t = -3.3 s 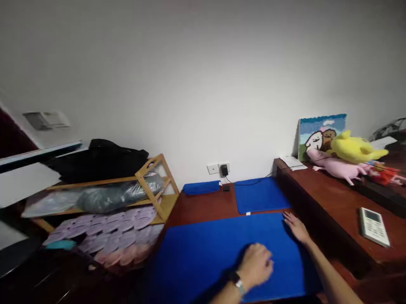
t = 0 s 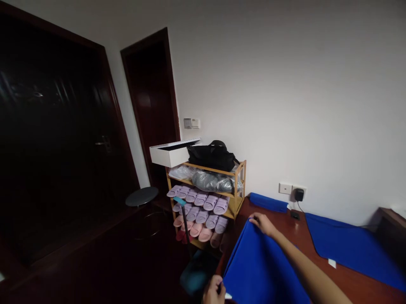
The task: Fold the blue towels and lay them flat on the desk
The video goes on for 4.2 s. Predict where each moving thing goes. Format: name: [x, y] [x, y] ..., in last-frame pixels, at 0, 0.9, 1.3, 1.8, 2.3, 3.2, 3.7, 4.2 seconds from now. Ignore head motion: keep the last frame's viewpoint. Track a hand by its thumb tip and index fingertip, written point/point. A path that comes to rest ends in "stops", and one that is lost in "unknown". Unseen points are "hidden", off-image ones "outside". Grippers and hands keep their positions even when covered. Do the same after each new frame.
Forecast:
blue towel: [261, 270] [331, 289] outside outside [338, 285] [287, 280] stops
left hand: [222, 278]/[223, 277] [264, 214]/[263, 216] [280, 234]/[278, 233] [283, 245]/[282, 247] [270, 229]/[266, 229] [239, 263]/[243, 267] [265, 273]/[265, 259] [287, 267]/[286, 252]
right hand: [250, 219]/[250, 221] [378, 240]/[368, 236] outside outside [359, 230]/[354, 229] [313, 276]/[314, 263] [313, 260]/[315, 251] [312, 259]/[316, 251]

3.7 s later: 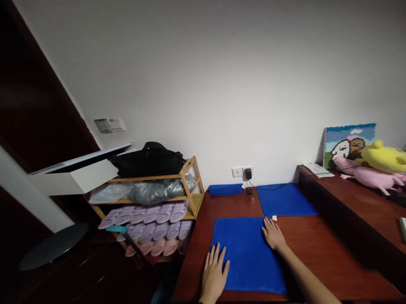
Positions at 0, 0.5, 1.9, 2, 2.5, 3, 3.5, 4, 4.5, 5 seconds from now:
left hand: [225, 261]/[225, 247] [242, 245]/[241, 232] [248, 227]/[246, 218] [261, 229]/[260, 220] [227, 227]/[225, 218] [258, 228]/[257, 217] [226, 237]/[221, 227] [224, 239]/[219, 228] [255, 252]/[252, 237] [217, 260]/[210, 247]
right hand: [261, 227]/[264, 218] [261, 227]/[264, 218] [262, 228]/[264, 219] [263, 230]/[263, 220] [261, 228]/[264, 219] [262, 229]/[264, 219] [262, 228]/[265, 218] [265, 243]/[268, 232] [266, 245]/[268, 232] [266, 246]/[268, 234]

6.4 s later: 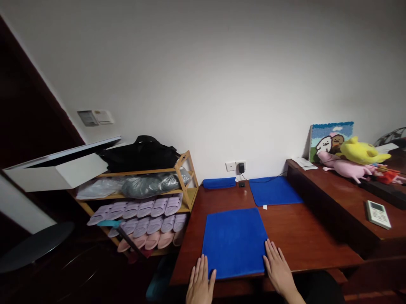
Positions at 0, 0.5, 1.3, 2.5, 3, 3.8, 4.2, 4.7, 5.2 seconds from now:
left hand: [211, 272]/[205, 254] [268, 255]/[266, 238] [220, 258]/[213, 243] [219, 238]/[212, 228] [248, 231]/[245, 220] [215, 232]/[209, 222] [252, 217]/[249, 209] [212, 220]/[208, 213] [253, 218]/[250, 210]
right hand: [263, 256]/[264, 241] [265, 260]/[262, 245] [258, 237]/[259, 226] [253, 223]/[256, 215] [254, 225]/[256, 216] [251, 216]/[253, 208] stops

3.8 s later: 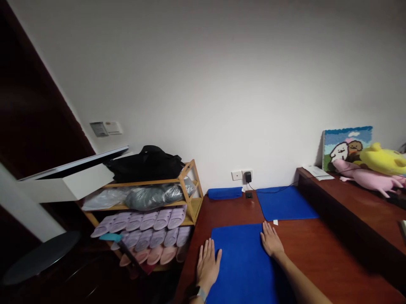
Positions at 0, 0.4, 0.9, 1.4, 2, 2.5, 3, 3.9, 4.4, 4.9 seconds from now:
left hand: [222, 250]/[215, 238] [262, 234]/[259, 224] [219, 236]/[214, 227] [264, 236]/[260, 225] [224, 239]/[218, 229] [262, 244]/[259, 230] [224, 253]/[216, 241] [271, 259]/[267, 244] [220, 267]/[212, 252] [262, 268]/[257, 248]
right hand: [261, 233]/[263, 223] [261, 234]/[262, 223] [261, 232]/[264, 223] [261, 234]/[261, 224] [263, 235]/[265, 225] [264, 242]/[265, 230] [264, 240]/[266, 229] [269, 260]/[268, 245] [269, 259]/[271, 245] [272, 269]/[272, 252]

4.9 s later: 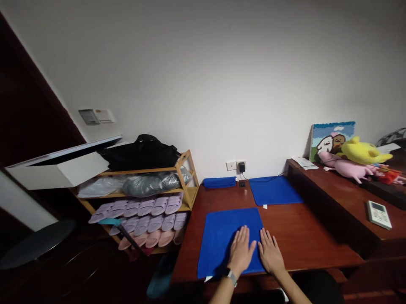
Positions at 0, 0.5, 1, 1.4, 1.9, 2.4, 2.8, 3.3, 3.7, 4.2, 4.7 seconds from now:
left hand: [251, 243]/[247, 228] [222, 255]/[218, 239] [220, 258]/[216, 241] [262, 263]/[259, 243] [210, 273]/[203, 255] [267, 268]/[265, 247] [221, 272]/[215, 254] [237, 260]/[234, 242] [255, 251]/[250, 235] [219, 253]/[211, 241] [258, 240]/[256, 226]
right hand: [259, 244]/[260, 231] [258, 243]/[260, 231] [261, 258]/[262, 243] [261, 259]/[261, 245] [260, 258]/[261, 243] [263, 268]/[261, 251] [263, 267]/[263, 251] [258, 253]/[260, 239] [260, 254]/[260, 240] [259, 242]/[261, 231] [258, 242]/[258, 229]

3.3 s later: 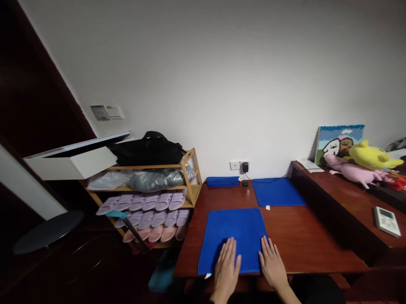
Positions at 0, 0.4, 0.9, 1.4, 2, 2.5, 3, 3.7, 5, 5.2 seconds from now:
blue towel: [236, 240] [236, 240] [236, 240] [236, 240] [236, 240] [236, 240] [236, 240] [236, 240] [226, 240] [217, 240]
left hand: [238, 258]/[236, 240] [256, 250]/[252, 234] [220, 250]/[212, 237] [260, 240]/[257, 225] [217, 236]/[212, 224] [238, 231]/[234, 219] [227, 229]/[221, 219] [237, 223]/[233, 213] [212, 236]/[210, 224] [204, 237]/[203, 225]
right hand: [259, 252]/[261, 238] [261, 253]/[261, 240] [260, 242]/[263, 230] [260, 242]/[260, 229] [258, 236]/[261, 226] [256, 228]/[259, 218] [256, 228]/[258, 219] [252, 217]/[254, 209] [242, 237]/[244, 226] [234, 237]/[237, 226]

